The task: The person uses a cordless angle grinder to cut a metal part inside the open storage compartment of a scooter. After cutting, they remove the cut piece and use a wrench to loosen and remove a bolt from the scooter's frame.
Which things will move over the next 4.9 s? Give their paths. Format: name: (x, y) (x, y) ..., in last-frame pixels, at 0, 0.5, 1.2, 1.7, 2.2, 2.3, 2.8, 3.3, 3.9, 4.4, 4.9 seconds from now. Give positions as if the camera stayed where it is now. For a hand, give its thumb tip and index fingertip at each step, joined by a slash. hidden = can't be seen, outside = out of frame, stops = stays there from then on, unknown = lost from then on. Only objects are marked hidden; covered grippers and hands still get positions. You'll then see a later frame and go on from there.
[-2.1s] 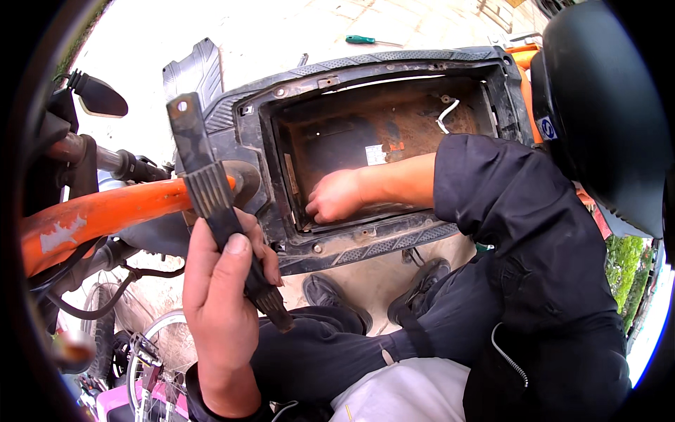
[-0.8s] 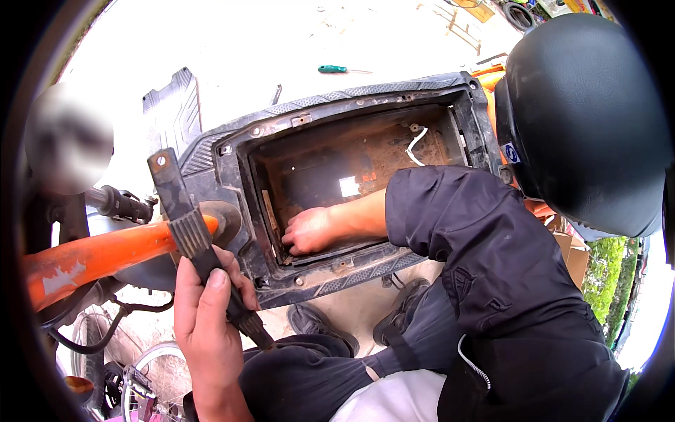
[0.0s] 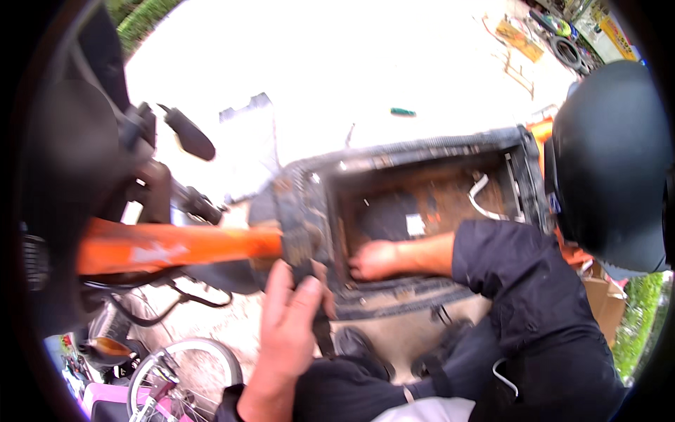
black metal strap bracket with ribbed rubber sleeve: (301, 264) (304, 274) (292, 278) (368, 281) (403, 270) (405, 265) (358, 67) (320, 85) (341, 106) (287, 173) (282, 193)
silver open-end wrench: hidden hidden hidden (344, 224) (385, 221) (383, 211) hidden hidden hidden hidden hidden
left hand: (313, 280)/(318, 268) (312, 277)/(319, 267) (287, 276)/(299, 261) (347, 233)/(363, 249) (387, 224)/(398, 238) (385, 211)/(393, 228) (343, 87)/(326, 94) (307, 104)/(294, 109) (324, 122)/(317, 124) (284, 181)/(280, 187) (275, 199)/(270, 204)
right hand: (363, 276)/(363, 272) (360, 256)/(360, 252) (354, 263)/(356, 257) (408, 202)/(400, 210) (467, 282)/(463, 256) (484, 288)/(479, 267) (484, 283)/(489, 267) (470, 276)/(479, 259) stops

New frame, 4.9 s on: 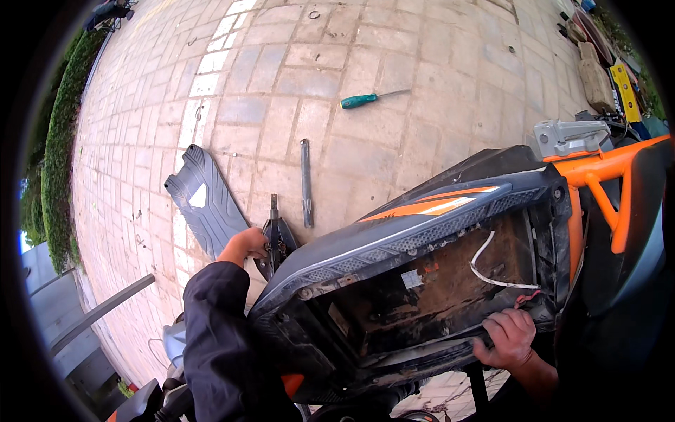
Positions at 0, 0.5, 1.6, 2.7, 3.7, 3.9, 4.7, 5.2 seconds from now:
white power cable with red wire ends: (484, 279) (484, 279) (470, 270) (484, 267) (482, 273) (483, 275) hidden hidden
left hand: (271, 238)/(269, 244) (275, 164)/(270, 164) (527, 266)/(524, 256) (530, 281)/(527, 262) (526, 279)/(530, 267) (528, 280)/(530, 266) (536, 280)/(537, 265) (529, 286)/(534, 269)
right hand: (479, 337)/(489, 322) (475, 333)/(484, 321) (575, 282)/(570, 272) (571, 273)/(572, 252) (574, 259)/(573, 237) (578, 256)/(570, 231) (571, 259)/(574, 250) (571, 265)/(572, 258)

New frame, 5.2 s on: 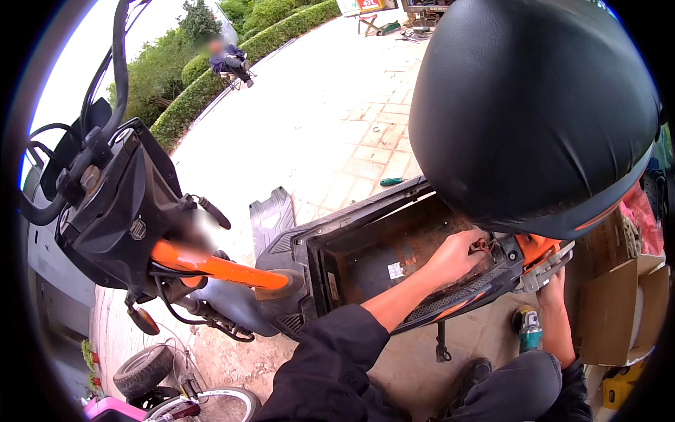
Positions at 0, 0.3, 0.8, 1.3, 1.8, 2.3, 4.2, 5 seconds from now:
left hand: (485, 253)/(487, 240) (487, 237)/(483, 229) (488, 236)/(485, 232) (485, 233)/(478, 230) (484, 238)/(478, 231) (479, 241)/(478, 238) (483, 244)/(482, 238) (476, 247)/(476, 243)
right hand: (548, 257)/(546, 249) (552, 256)/(550, 248) (558, 253)/(547, 244) (551, 244)/(542, 233) (557, 234)/(549, 230) (561, 243)/(550, 237) (550, 245)/(555, 242) (590, 240)/(593, 241)

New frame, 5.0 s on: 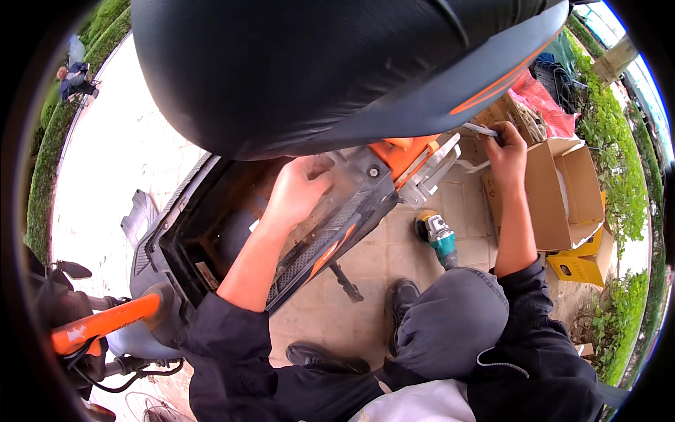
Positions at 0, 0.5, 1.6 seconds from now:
left hand: (329, 174)/(329, 169) (320, 287)/(312, 258) (277, 347)/(290, 336)
right hand: (480, 132)/(485, 133) (426, 194)/(420, 176) (280, 325)/(263, 321)

